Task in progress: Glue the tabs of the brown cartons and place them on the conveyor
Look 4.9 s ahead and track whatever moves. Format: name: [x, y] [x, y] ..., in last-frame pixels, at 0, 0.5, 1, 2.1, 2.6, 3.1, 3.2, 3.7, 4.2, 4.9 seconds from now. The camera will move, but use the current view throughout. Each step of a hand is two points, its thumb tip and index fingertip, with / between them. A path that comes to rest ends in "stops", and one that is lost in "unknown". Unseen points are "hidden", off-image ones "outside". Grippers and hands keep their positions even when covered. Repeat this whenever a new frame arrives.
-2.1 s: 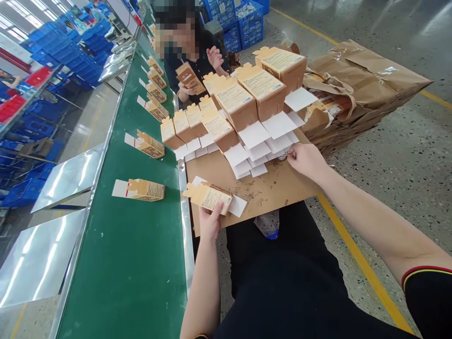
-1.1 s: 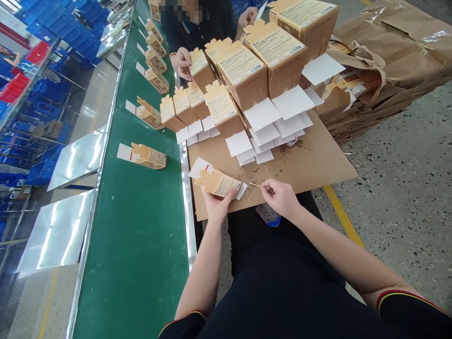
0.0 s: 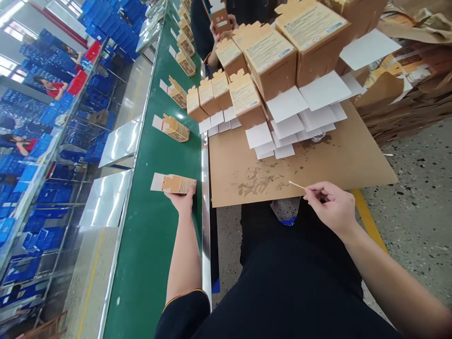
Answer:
cotton glue swab: [298, 186] [306, 186] [347, 166] [276, 186] [280, 178] [295, 185] [298, 185] [319, 173] [334, 143] [328, 138]
brown carton: [177, 185] [177, 173] [184, 122] stops
brown carton: [246, 99] [246, 99] [247, 98] [236, 167] [244, 169] [257, 175] [242, 174] [179, 130] stops
brown carton: hidden hidden hidden [252, 115] [252, 115] [252, 115] [252, 115] [252, 115] [244, 135] [234, 166]
left hand: [196, 183]/[169, 183] [195, 179]/[169, 181] [235, 101]/[233, 110] [247, 178]/[237, 169] [257, 184]/[239, 172] [258, 187]/[242, 175] [243, 185]/[226, 175] [182, 191]/[160, 195] unknown
right hand: [305, 189]/[304, 194] [313, 190]/[315, 195] [354, 173]/[354, 177] [282, 189]/[282, 194] [286, 182]/[285, 186] [302, 188]/[302, 194] [306, 188]/[306, 194] [327, 177]/[326, 182] [338, 148]/[338, 150] [325, 139]/[330, 146]

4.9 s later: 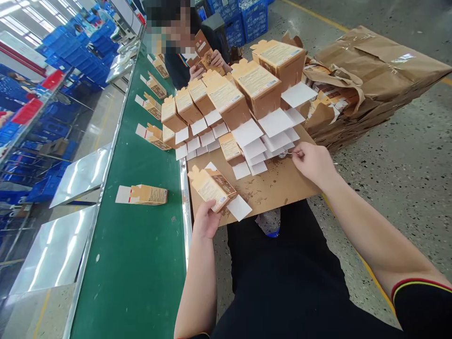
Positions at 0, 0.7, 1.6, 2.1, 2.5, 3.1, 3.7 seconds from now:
cotton glue swab: [292, 153] [250, 204] [274, 206] [288, 153] [292, 152] [258, 207] [266, 196]
brown carton: [213, 188] [213, 191] [187, 168] [161, 146] stops
brown carton: [232, 149] [232, 149] [232, 149] [232, 149] [232, 149] [224, 186] [235, 189]
left hand: [216, 196]/[217, 187] [228, 199]/[215, 192] unknown
right hand: [290, 155]/[294, 160] [255, 206]/[256, 212] [282, 209]/[281, 214] [290, 155]/[290, 158] [293, 154]/[293, 157] [265, 209]/[265, 215] [271, 199]/[271, 204]

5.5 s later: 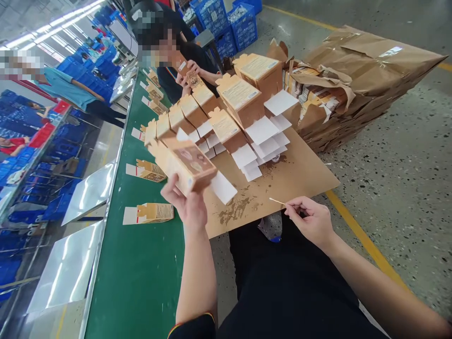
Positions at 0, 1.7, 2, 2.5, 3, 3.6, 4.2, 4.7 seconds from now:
cotton glue swab: [278, 202] [273, 211] [273, 203] [285, 198] [274, 206] [257, 207] [275, 207] [283, 194]
brown carton: [187, 165] [187, 215] [153, 234] [155, 169] stops
brown carton: [226, 129] [226, 129] [226, 129] [226, 129] [214, 183] [219, 191] [204, 205] [164, 190]
left hand: [194, 183]/[177, 169] [208, 216]/[184, 217] [175, 227]/[144, 242] [234, 158]/[207, 133] [215, 193]/[205, 182] [233, 199]/[221, 190] [219, 212]/[194, 210] unknown
right hand: [286, 204]/[286, 210] [281, 214]/[281, 221] [281, 206]/[282, 212] [292, 202]/[293, 207] [283, 210]/[282, 216] [263, 209]/[263, 216] [284, 212]/[283, 218] [291, 198]/[291, 203]

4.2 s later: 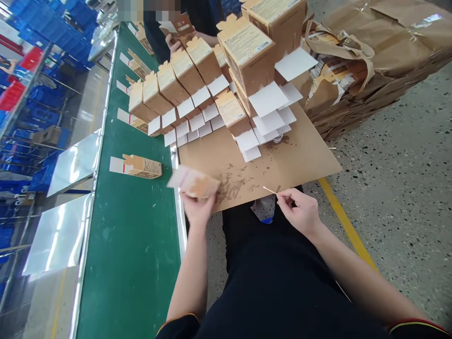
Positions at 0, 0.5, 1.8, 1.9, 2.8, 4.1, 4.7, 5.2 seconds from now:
cotton glue swab: [270, 190] [281, 177] [260, 193] [254, 194] [265, 188] [304, 177] [307, 177] [288, 134]
brown carton: [196, 182] [132, 128] stops
brown carton: [232, 112] [232, 112] [216, 173] [212, 173] [228, 181] [126, 206] [140, 185] [132, 176]
right hand: [279, 195]/[278, 201] [289, 181]/[287, 187] [269, 196]/[269, 202] [261, 197]/[261, 203] [271, 192]/[271, 199] [306, 179]/[308, 183] [312, 182]/[315, 184] [291, 139]/[291, 140]

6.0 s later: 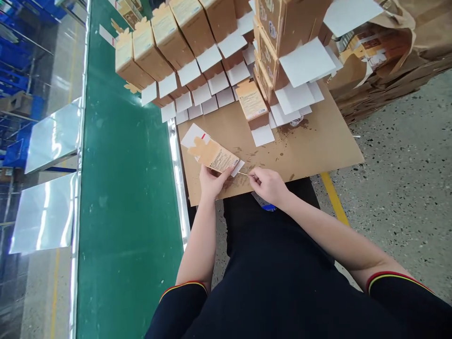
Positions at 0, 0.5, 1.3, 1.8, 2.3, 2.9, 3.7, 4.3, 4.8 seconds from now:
cotton glue swab: [244, 174] [259, 170] [279, 175] [309, 123] [299, 121] [257, 180] [278, 174] [282, 165] [319, 157]
brown carton: [210, 153] [222, 157] [124, 215] [119, 142] stops
brown carton: [251, 102] [251, 102] [251, 102] [251, 102] [247, 127] [228, 151] [243, 161] [126, 206] [105, 98]
left hand: [233, 167]/[218, 159] [236, 172]/[220, 161] [152, 207]/[125, 216] [212, 140]/[205, 136] [246, 133]/[243, 134] [240, 162]/[225, 150] [252, 172]/[228, 158] [150, 202]/[117, 218] [276, 64]/outside
right hand: [250, 177]/[251, 183] [265, 174]/[265, 180] [286, 179]/[286, 184] [314, 128]/[314, 132] [298, 122]/[302, 128] [263, 184]/[262, 189] [286, 180]/[285, 185] [289, 170]/[290, 175] [326, 161]/[323, 168]

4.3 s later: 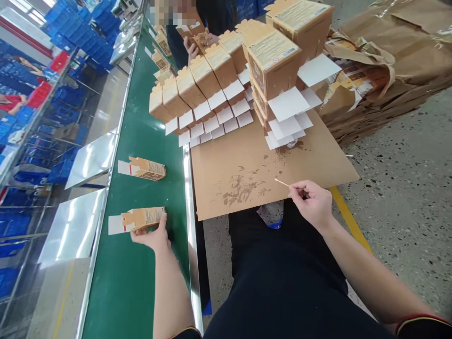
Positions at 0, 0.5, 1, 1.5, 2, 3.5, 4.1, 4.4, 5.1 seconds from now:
cotton glue swab: [282, 183] [316, 175] [306, 147] [300, 142] [261, 201] [298, 182] [332, 180] [310, 149] [298, 170]
brown carton: [143, 219] [149, 143] stops
brown carton: [273, 61] [273, 61] [230, 139] [227, 173] [234, 172] [143, 211] stops
brown carton: hidden hidden [272, 88] [272, 88] [272, 88] [272, 88] [268, 89] [230, 141] [232, 172]
left hand: [163, 216]/[133, 230] [267, 105]/[239, 56] [220, 161]/[210, 143] [233, 187]/[227, 177] [242, 187]/[228, 177] [162, 220]/[138, 232] [276, 118]/[269, 90] [231, 171]/[226, 153] [239, 182]/[230, 172]
right hand: [289, 187]/[291, 192] [323, 179]/[321, 185] [312, 153]/[312, 156] [303, 147]/[304, 150] [269, 204]/[270, 212] [305, 185]/[307, 190] [338, 183]/[337, 190] [314, 153]/[317, 157] [301, 173]/[301, 177]

